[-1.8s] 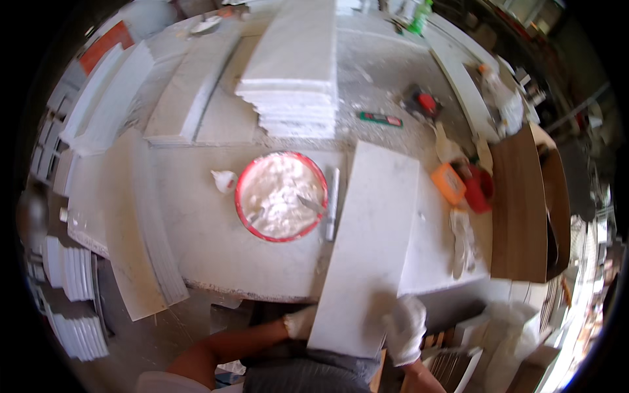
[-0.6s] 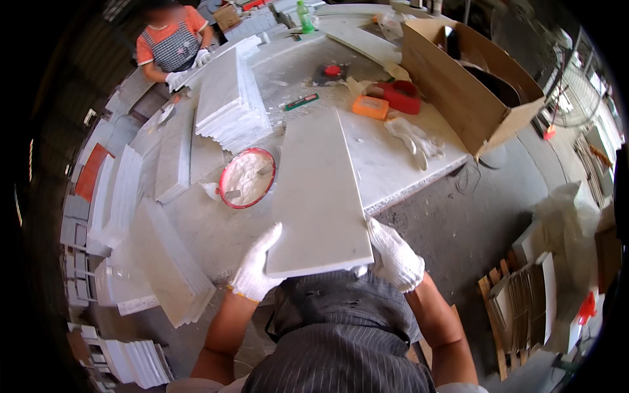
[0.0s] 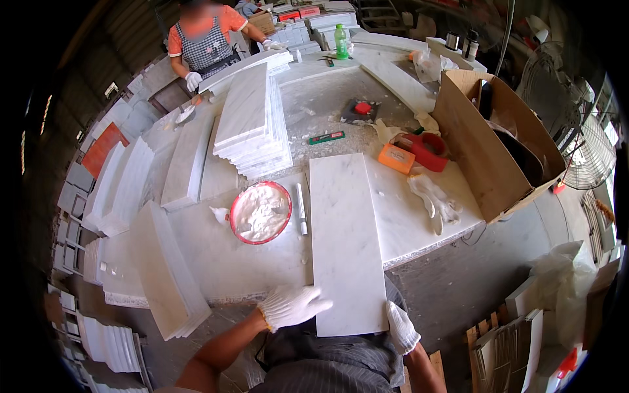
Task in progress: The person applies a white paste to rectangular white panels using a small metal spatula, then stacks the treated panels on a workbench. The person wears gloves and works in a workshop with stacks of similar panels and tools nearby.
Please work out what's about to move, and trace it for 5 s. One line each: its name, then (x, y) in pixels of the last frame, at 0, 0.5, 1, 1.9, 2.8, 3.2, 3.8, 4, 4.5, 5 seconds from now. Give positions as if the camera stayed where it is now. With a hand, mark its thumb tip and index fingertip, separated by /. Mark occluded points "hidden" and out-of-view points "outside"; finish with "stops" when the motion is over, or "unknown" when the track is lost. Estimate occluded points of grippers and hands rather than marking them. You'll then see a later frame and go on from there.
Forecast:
white marble panel: (346, 241) (340, 244) (340, 244) (351, 244) (352, 238) (356, 247) (348, 253) (348, 252) (341, 252) (207, 234)
left hand: (327, 305)/(313, 298) (368, 178)/(351, 155) (365, 172)/(355, 162) (379, 176)/(370, 165) (353, 309)/(351, 285) (337, 314)/(321, 300) (335, 309)/(331, 312) (342, 300)/(342, 309) (327, 330)/(330, 325) (215, 311)/(220, 295)
right hand: (388, 306)/(377, 306) (391, 306)/(376, 300) (393, 299)/(381, 292) (384, 297)/(368, 295) (371, 323)/(389, 298) (365, 321)/(388, 296) (367, 324)/(373, 298) (381, 310)/(407, 281) (360, 308)/(365, 290) (245, 303)/(246, 282)

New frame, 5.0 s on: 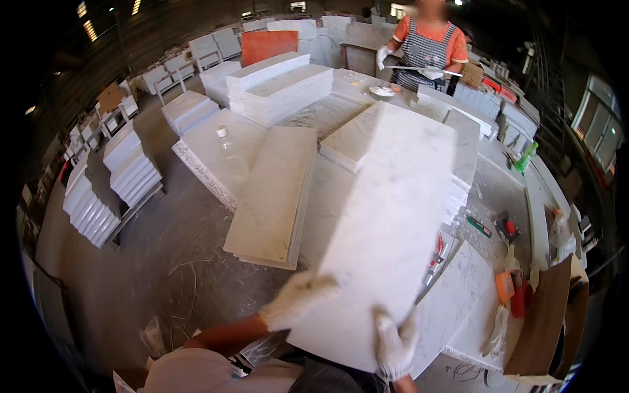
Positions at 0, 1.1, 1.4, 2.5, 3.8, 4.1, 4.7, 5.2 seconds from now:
white marble panel: (385, 226) (277, 188) (275, 189) (278, 188) stops
white marble panel with grey speckles: (447, 307) (447, 307) (447, 307) (447, 307) (449, 311) (459, 302) stops
left hand: (338, 290)/(343, 277) (252, 194)/(265, 189) (249, 193)/(262, 188) (257, 195)/(264, 194) (387, 305)/(393, 298) (397, 324)/(409, 314) (399, 322)/(408, 318) (399, 316)/(411, 314)
right hand: (387, 312)/(392, 294) (377, 299)/(376, 289) (375, 300)/(374, 290) (385, 305)/(382, 300) (420, 353)/(436, 338) (408, 340)/(426, 317) (473, 269)/(486, 260) (381, 375)/(388, 360)

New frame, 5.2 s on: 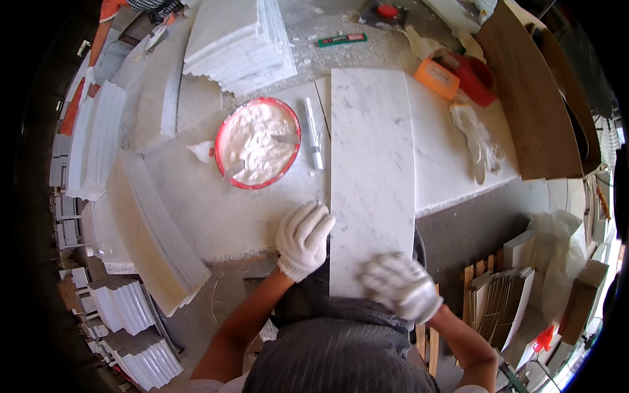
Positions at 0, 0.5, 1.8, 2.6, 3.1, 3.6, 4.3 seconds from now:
white marble panel with grey speckles: (371, 177) (369, 181) (363, 113) (361, 108) stops
small metal spatula: (285, 139) (285, 139) (285, 139) (285, 139) (289, 137) (296, 126) (286, 133)
small white squeeze bottle: (202, 151) (202, 151) (202, 151) (202, 151) (202, 151) (204, 154) (222, 217)
left hand: (326, 227)/(333, 218) (305, 227)/(310, 218) (386, 200)/(389, 168) (257, 210)/(243, 203) (226, 161)/(200, 156) (222, 151)/(209, 155) (247, 211)/(239, 208)
right hand: (376, 289)/(366, 272) (409, 287)/(414, 265) (395, 219)/(398, 221) (363, 197)/(368, 177) (297, 136)/(291, 128) (320, 126)/(317, 121) (305, 132)/(303, 125)

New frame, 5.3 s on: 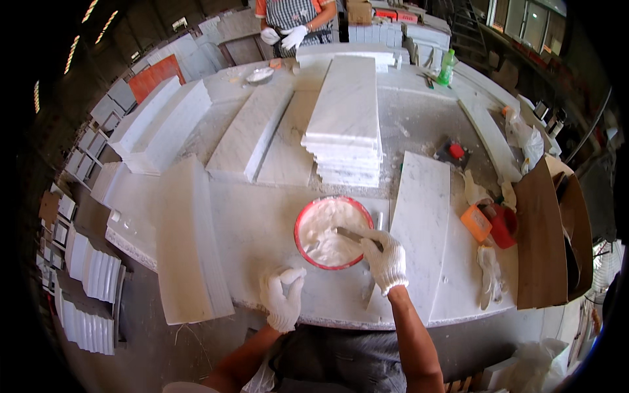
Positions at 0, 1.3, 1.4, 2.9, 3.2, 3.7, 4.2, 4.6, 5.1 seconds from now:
small metal spatula: (354, 236) (435, 298) (435, 297) (451, 303) (438, 277) (435, 274) (428, 277) (420, 281) (419, 277)
small white squeeze bottle: (290, 276) (376, 313) (377, 313) (389, 301) (391, 301) (394, 301) (396, 297) (391, 298) (390, 301)
left hand: (299, 279)/(296, 276) (369, 316)/(373, 307) (370, 316)/(374, 308) (389, 302)/(393, 295) (391, 304)/(395, 296) (393, 304)/(397, 297) (388, 303)/(390, 294) (387, 305)/(391, 298) (390, 307)/(395, 298)
right hand: (366, 242)/(366, 236) (442, 310)/(441, 305) (442, 308)/(441, 303) (455, 299)/(455, 295) (444, 291)/(444, 280) (444, 284)/(441, 276) (440, 288)/(434, 281) (433, 292)/(426, 281) (430, 296)/(423, 279)

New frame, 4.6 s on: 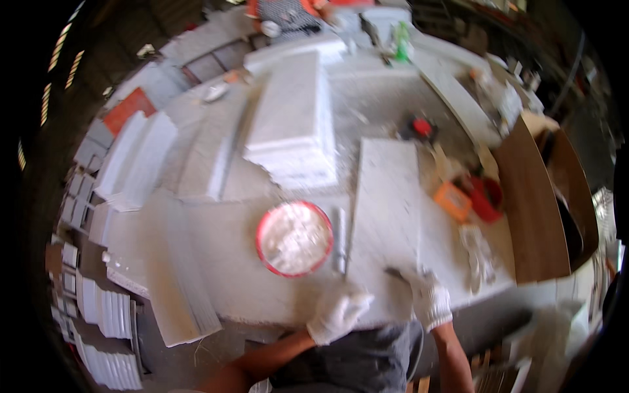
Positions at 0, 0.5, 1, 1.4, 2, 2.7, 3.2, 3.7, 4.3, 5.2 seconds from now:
small metal spatula: (398, 274) (399, 270) (402, 260) (398, 271) (435, 249) (449, 244) stops
small white squeeze bottle: (358, 301) (360, 302) (363, 298) (363, 297) (360, 290) (376, 269) (380, 268) stops
left hand: (365, 304)/(367, 297) (369, 305)/(372, 296) (366, 301)/(365, 293) (366, 301)/(363, 291) (361, 289)/(359, 278) (358, 270)/(368, 255) (359, 268)/(372, 254) stops
right hand: (416, 284)/(407, 273) (414, 288)/(404, 271) (417, 278)/(414, 260) (419, 284)/(411, 270) (447, 269)/(445, 253) (453, 266)/(456, 251) stops

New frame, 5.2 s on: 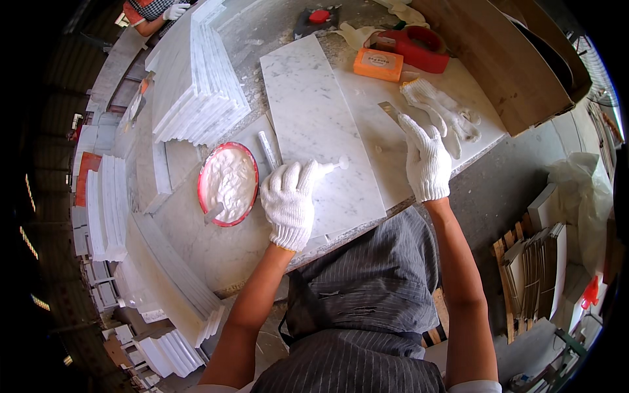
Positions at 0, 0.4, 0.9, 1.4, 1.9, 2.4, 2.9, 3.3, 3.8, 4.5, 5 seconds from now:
small metal spatula: (391, 112) (392, 112) (392, 112) (398, 116) (423, 120) (424, 114) (420, 119) (417, 123) (412, 128) (448, 186) (401, 150)
small white squeeze bottle: (319, 170) (319, 170) (321, 170) (298, 180) (193, 252) (202, 217) (202, 218) (197, 218) stops
left hand: (306, 183)/(311, 163) (307, 182)/(311, 163) (307, 182)/(312, 163) (307, 187)/(296, 172) (215, 250)/(204, 247) (221, 216)/(210, 213) (221, 212)/(202, 215) (225, 231)/(197, 235) (344, 230)/(321, 197) (355, 184)/(352, 154) (350, 178)/(342, 147)
right hand: (413, 137)/(404, 117) (414, 137)/(405, 120) (415, 137)/(406, 117) (419, 136)/(409, 119) (429, 136)/(420, 116) (432, 133)/(424, 114) (393, 132)/(389, 115) (417, 126)/(414, 105) (430, 147)/(427, 125) (452, 209)/(446, 189) (417, 165)/(413, 161)

